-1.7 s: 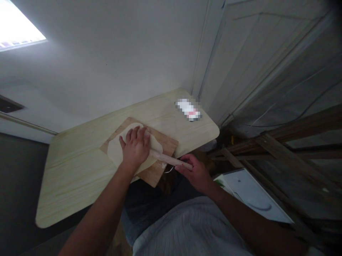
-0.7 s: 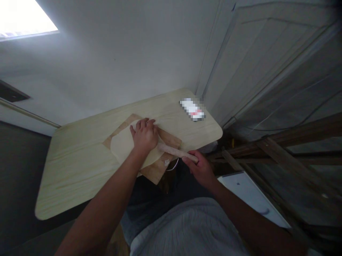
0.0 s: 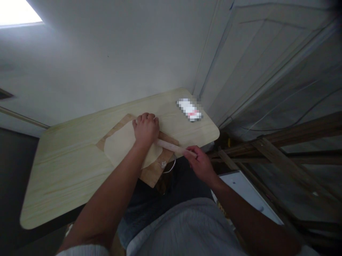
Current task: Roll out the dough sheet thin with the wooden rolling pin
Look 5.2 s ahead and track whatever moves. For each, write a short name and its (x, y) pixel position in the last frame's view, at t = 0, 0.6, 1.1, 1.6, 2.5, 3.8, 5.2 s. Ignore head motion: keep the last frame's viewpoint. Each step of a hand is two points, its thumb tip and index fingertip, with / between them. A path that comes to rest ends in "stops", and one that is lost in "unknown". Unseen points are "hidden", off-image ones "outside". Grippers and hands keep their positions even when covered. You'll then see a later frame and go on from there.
wooden rolling pin: (168, 145) (170, 143) (166, 140) (157, 139) (156, 132) (158, 134) (158, 135)
left hand: (156, 119)/(155, 119) (161, 116)/(158, 116) (143, 108)/(146, 108) (143, 128)/(141, 122) (147, 115)/(146, 111) (148, 121)/(146, 115) (149, 124)/(148, 119)
right hand: (185, 152)/(185, 152) (185, 152)/(187, 151) (183, 148)/(184, 149) (176, 141)/(177, 136) (175, 131)/(176, 129) (173, 132)/(177, 130) (175, 131)/(175, 133)

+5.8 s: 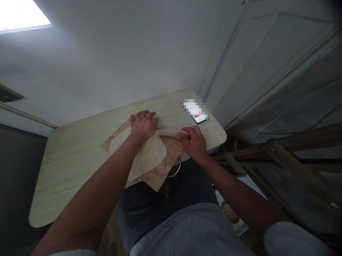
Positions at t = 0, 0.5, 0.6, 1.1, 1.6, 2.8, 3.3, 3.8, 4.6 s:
wooden rolling pin: (164, 132) (164, 132) (163, 133) (165, 150) (170, 151) (168, 149) (169, 147) (175, 143) (167, 150)
left hand: (156, 118)/(156, 114) (159, 116)/(158, 114) (158, 119)/(157, 116) (154, 147)/(150, 134) (157, 163)/(151, 148) (122, 195)/(123, 189) (162, 128)/(163, 120) (172, 122)/(173, 117) (156, 135)/(153, 124)
right hand: (180, 133)/(182, 130) (176, 137)/(182, 132) (176, 137)/(181, 132) (183, 157)/(185, 150) (186, 164)/(189, 164) (182, 163)/(184, 165) (181, 163)/(184, 167) (190, 155)/(188, 155) (180, 168)/(179, 161)

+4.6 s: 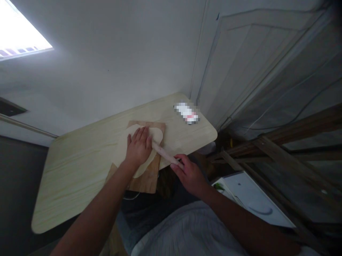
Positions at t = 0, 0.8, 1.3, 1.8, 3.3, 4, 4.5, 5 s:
wooden rolling pin: (161, 151) (162, 135) (165, 128) (165, 124) (158, 156) (160, 143) (160, 136) (162, 134)
left hand: (150, 138)/(147, 128) (153, 130)/(148, 122) (153, 118)/(151, 114) (153, 113)/(153, 110) (151, 169)/(136, 152) (146, 183)/(140, 165) (150, 123)/(151, 115) (155, 116)/(155, 112)
right hand: (173, 166)/(173, 160) (180, 135)/(185, 133) (181, 130)/(185, 124) (182, 126)/(184, 120) (172, 173)/(170, 166) (174, 152)/(177, 149) (175, 143)/(180, 142) (179, 135)/(182, 138)

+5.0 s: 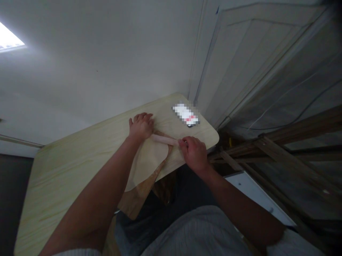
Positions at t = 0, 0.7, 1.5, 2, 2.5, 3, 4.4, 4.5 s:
wooden rolling pin: (161, 139) (161, 144) (159, 146) (160, 144) (154, 156) (149, 167) (157, 167) (155, 163)
left hand: (152, 120)/(153, 115) (152, 127)/(153, 122) (149, 130)/(149, 123) (150, 130)/(150, 124) (139, 154)/(138, 142) (135, 175)/(131, 162) (149, 159)/(143, 146) (148, 152)/(143, 141)
right hand: (180, 141)/(183, 143) (178, 150)/(179, 147) (178, 154)/(179, 146) (179, 151)/(179, 143) (177, 166)/(177, 155) (175, 174)/(174, 165) (174, 167)/(174, 157) (172, 160)/(173, 151)

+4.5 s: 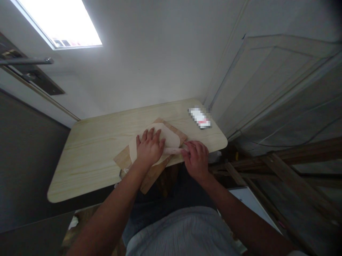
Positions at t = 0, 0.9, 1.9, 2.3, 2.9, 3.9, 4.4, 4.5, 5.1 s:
wooden rolling pin: (168, 151) (170, 155) (162, 155) (161, 157) (153, 167) (172, 143) (176, 137) (176, 137) (175, 144)
left hand: (164, 140)/(160, 131) (165, 150)/(161, 139) (149, 140)/(150, 138) (157, 130)/(154, 125) (142, 147)/(144, 137) (162, 127)/(160, 118) (171, 120)/(169, 115) (171, 121)/(169, 116) (169, 130)/(168, 123)
right hand: (183, 151)/(185, 144) (187, 160)/(188, 148) (174, 169)/(174, 162) (175, 170)/(174, 162) (169, 179)/(168, 174) (185, 154)/(183, 148) (192, 143)/(192, 140) (191, 143)/(192, 139) (191, 151)/(191, 144)

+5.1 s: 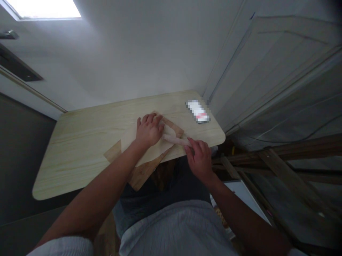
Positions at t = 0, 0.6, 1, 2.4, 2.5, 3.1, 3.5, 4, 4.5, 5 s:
wooden rolling pin: (170, 139) (167, 145) (171, 141) (180, 133) (179, 134) (174, 141) (166, 148) (159, 156) (153, 162) (166, 136)
left hand: (163, 124)/(163, 117) (160, 135)/(160, 125) (166, 126)/(166, 118) (174, 110)/(170, 111) (174, 112)/(170, 113) (169, 122)/(169, 117) (158, 135)/(159, 125) (147, 149)/(149, 136) (133, 152)/(137, 142) (157, 113)/(155, 109)
right hand: (186, 147)/(187, 139) (183, 158)/(184, 147) (187, 150)/(188, 142) (196, 135)/(193, 135) (195, 137)/(192, 135) (187, 152)/(188, 144) (181, 162)/(180, 154) (174, 175)/(173, 164) (169, 182)/(166, 172) (179, 151)/(178, 142)

